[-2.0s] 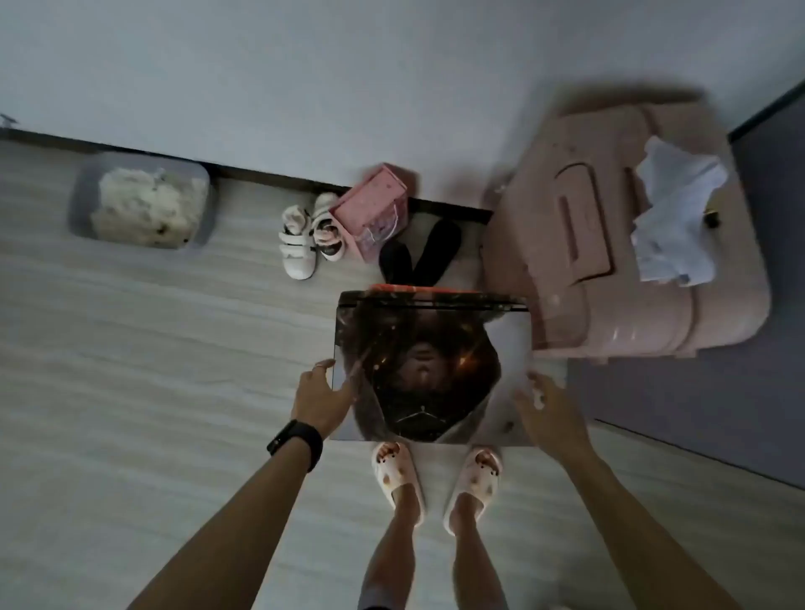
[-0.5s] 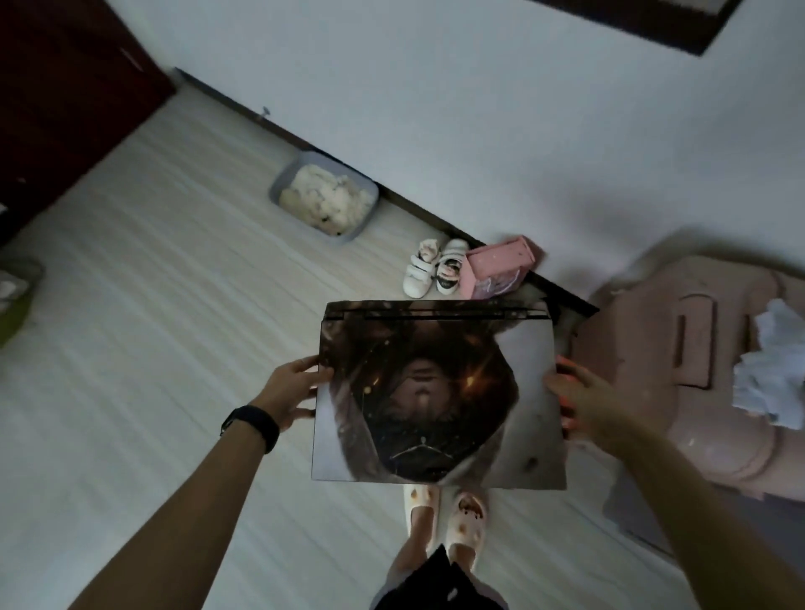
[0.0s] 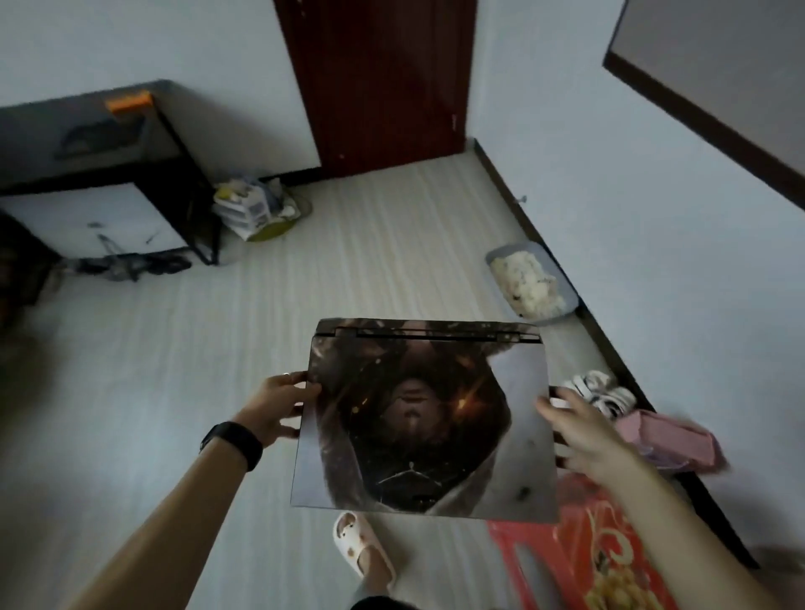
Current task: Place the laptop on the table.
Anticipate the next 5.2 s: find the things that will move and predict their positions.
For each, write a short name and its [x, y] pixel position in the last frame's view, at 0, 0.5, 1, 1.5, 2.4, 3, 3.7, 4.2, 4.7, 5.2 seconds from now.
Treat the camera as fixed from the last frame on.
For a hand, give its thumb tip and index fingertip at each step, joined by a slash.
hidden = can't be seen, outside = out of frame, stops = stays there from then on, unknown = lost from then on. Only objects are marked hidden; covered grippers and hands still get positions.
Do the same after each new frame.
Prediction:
laptop with printed portrait lid: [425, 419] [219, 342] [108, 257] [29, 205] outside [10, 164] [21, 173] [11, 163] [11, 164] [17, 156]
left hand: [321, 391]/[324, 381] [66, 339]/[66, 333] outside outside outside outside outside outside outside outside
right hand: [534, 399]/[533, 393] [259, 276]/[265, 275] [118, 178]/[127, 179] [26, 132]/[50, 132] outside [15, 121]/[34, 127] [22, 140]/[42, 141] outside/[30, 139] outside/[16, 138] outside/[22, 129]

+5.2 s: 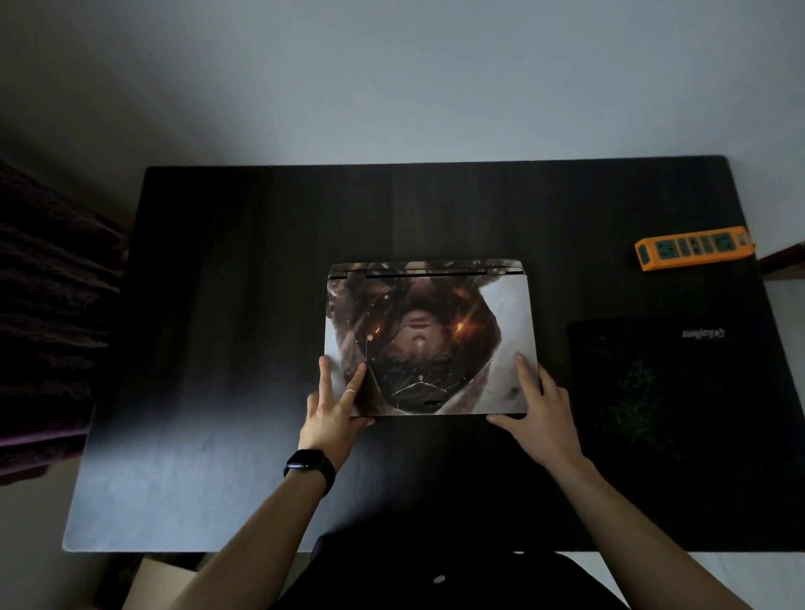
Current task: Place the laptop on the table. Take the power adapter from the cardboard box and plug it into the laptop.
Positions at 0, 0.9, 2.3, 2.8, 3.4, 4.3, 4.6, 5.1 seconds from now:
left hand: [368, 419]/[362, 364] [375, 424]/[371, 390] outside outside outside outside outside outside
right hand: [487, 415]/[524, 352] [506, 411]/[509, 382] outside outside outside outside outside outside

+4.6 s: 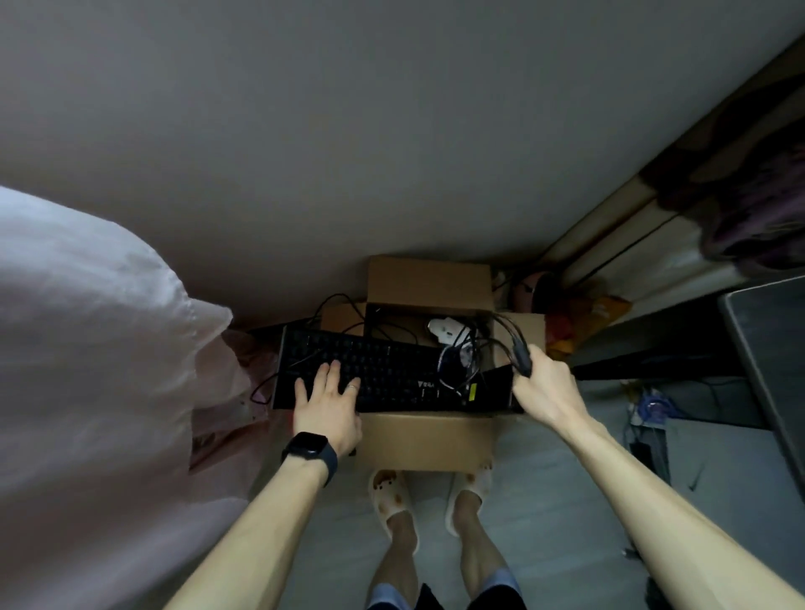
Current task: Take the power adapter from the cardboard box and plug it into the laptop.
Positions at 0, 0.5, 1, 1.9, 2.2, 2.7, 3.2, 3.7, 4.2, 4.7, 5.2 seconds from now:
black power adapter with cables: [496, 386] [761, 524] outside outside hidden hidden hidden outside outside outside outside
left hand: [357, 411]/[355, 371] [736, 552]/[781, 326] unknown
right hand: [518, 372]/[516, 367] outside unknown

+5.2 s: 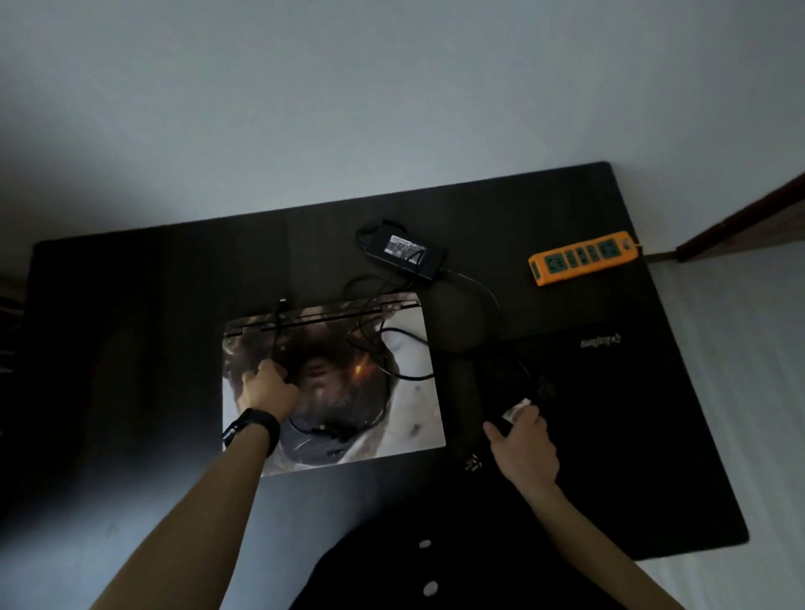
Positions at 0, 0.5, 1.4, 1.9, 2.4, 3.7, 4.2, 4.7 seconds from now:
laptop with printed portrait lid: [331, 381] [331, 381] [331, 381] [331, 381] [331, 381] [301, 398] [298, 408] [310, 390]
black power adapter with cables: [405, 253] [408, 257] [418, 222] [418, 223] [397, 220] [363, 221] [362, 225] [377, 218]
left hand: [284, 390]/[279, 375] [284, 347]/[278, 327] [282, 287]/[262, 274] [352, 335]/[339, 310] [374, 338]/[373, 311] [319, 385]/[280, 332] [321, 399]/[280, 342] [330, 371]/[301, 315]
right hand: [486, 422]/[522, 415] [504, 337]/[516, 323] [522, 276]/[519, 269] [503, 297]/[539, 284] [368, 242]/[368, 247] [329, 302]/[318, 293] [326, 313]/[317, 306] [345, 297]/[335, 290]

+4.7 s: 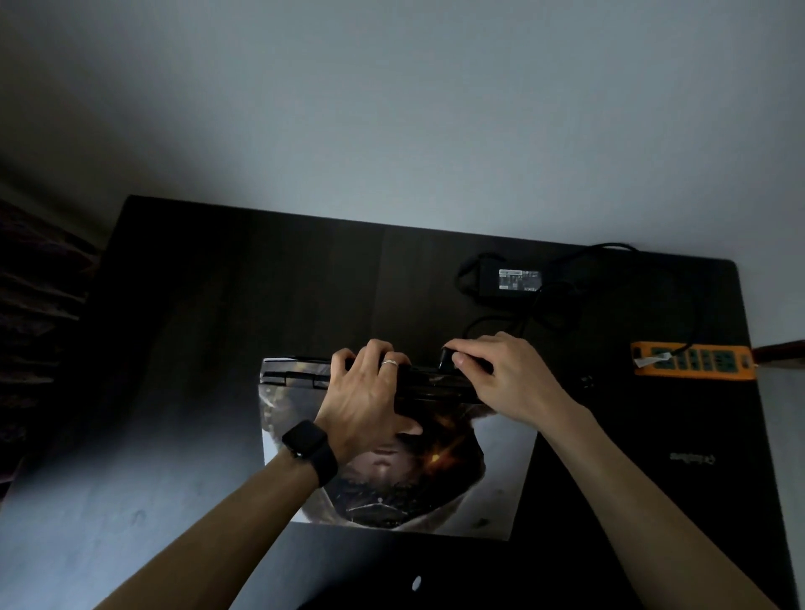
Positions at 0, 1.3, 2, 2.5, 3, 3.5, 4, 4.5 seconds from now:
laptop with printed portrait lid: [398, 447] [398, 427] [388, 412] stops
black power adapter with cables: [516, 282] [515, 279] [520, 279] [521, 283] [530, 285] [536, 285] [548, 285] [550, 282]
left hand: [420, 429]/[399, 357] [419, 390]/[404, 341] [426, 385]/[409, 331] [432, 381]/[395, 329] [428, 380]/[393, 331] [538, 424]/[512, 377] [553, 336]/[541, 332] [590, 392]/[610, 325]
right hand: [458, 356]/[445, 342] [440, 368]/[444, 327] [495, 381]/[504, 366] [485, 406]/[498, 384] [502, 429]/[515, 400] [605, 400]/[607, 367] [673, 360]/[684, 325] [702, 359]/[696, 347]

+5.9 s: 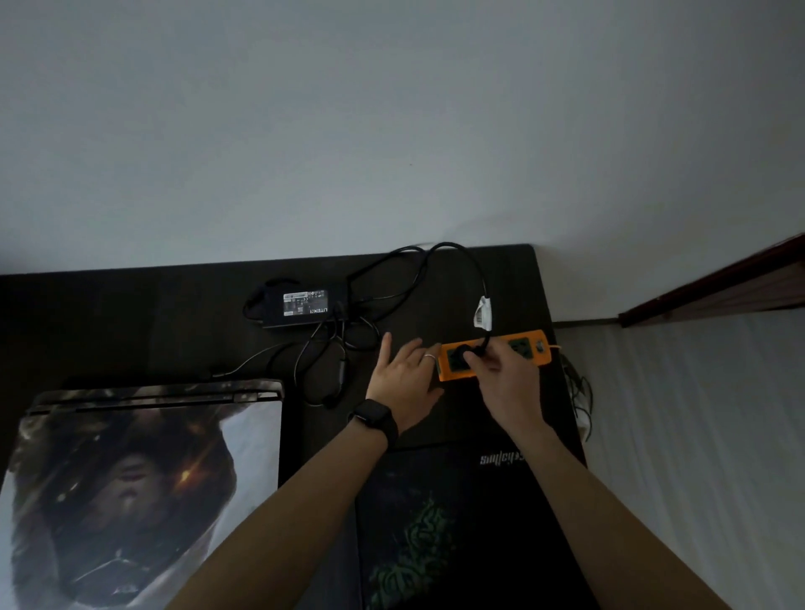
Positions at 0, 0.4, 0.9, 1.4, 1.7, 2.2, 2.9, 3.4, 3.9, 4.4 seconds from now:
left hand: [440, 386]/[437, 343] [448, 375]/[436, 337] [445, 374]/[436, 336] [444, 374]/[435, 335] [439, 380]/[435, 338] [298, 465]/[283, 420] [262, 508]/[219, 445] [160, 530]/[133, 482] outside/[16, 608] outside
right hand: [469, 355]/[470, 352] [462, 363]/[463, 360] [458, 360]/[464, 355] [455, 361]/[464, 355] [458, 364]/[466, 353] [404, 433]/[443, 393] [273, 449]/[294, 415] [263, 488]/[288, 445] [237, 598]/[263, 537] outside

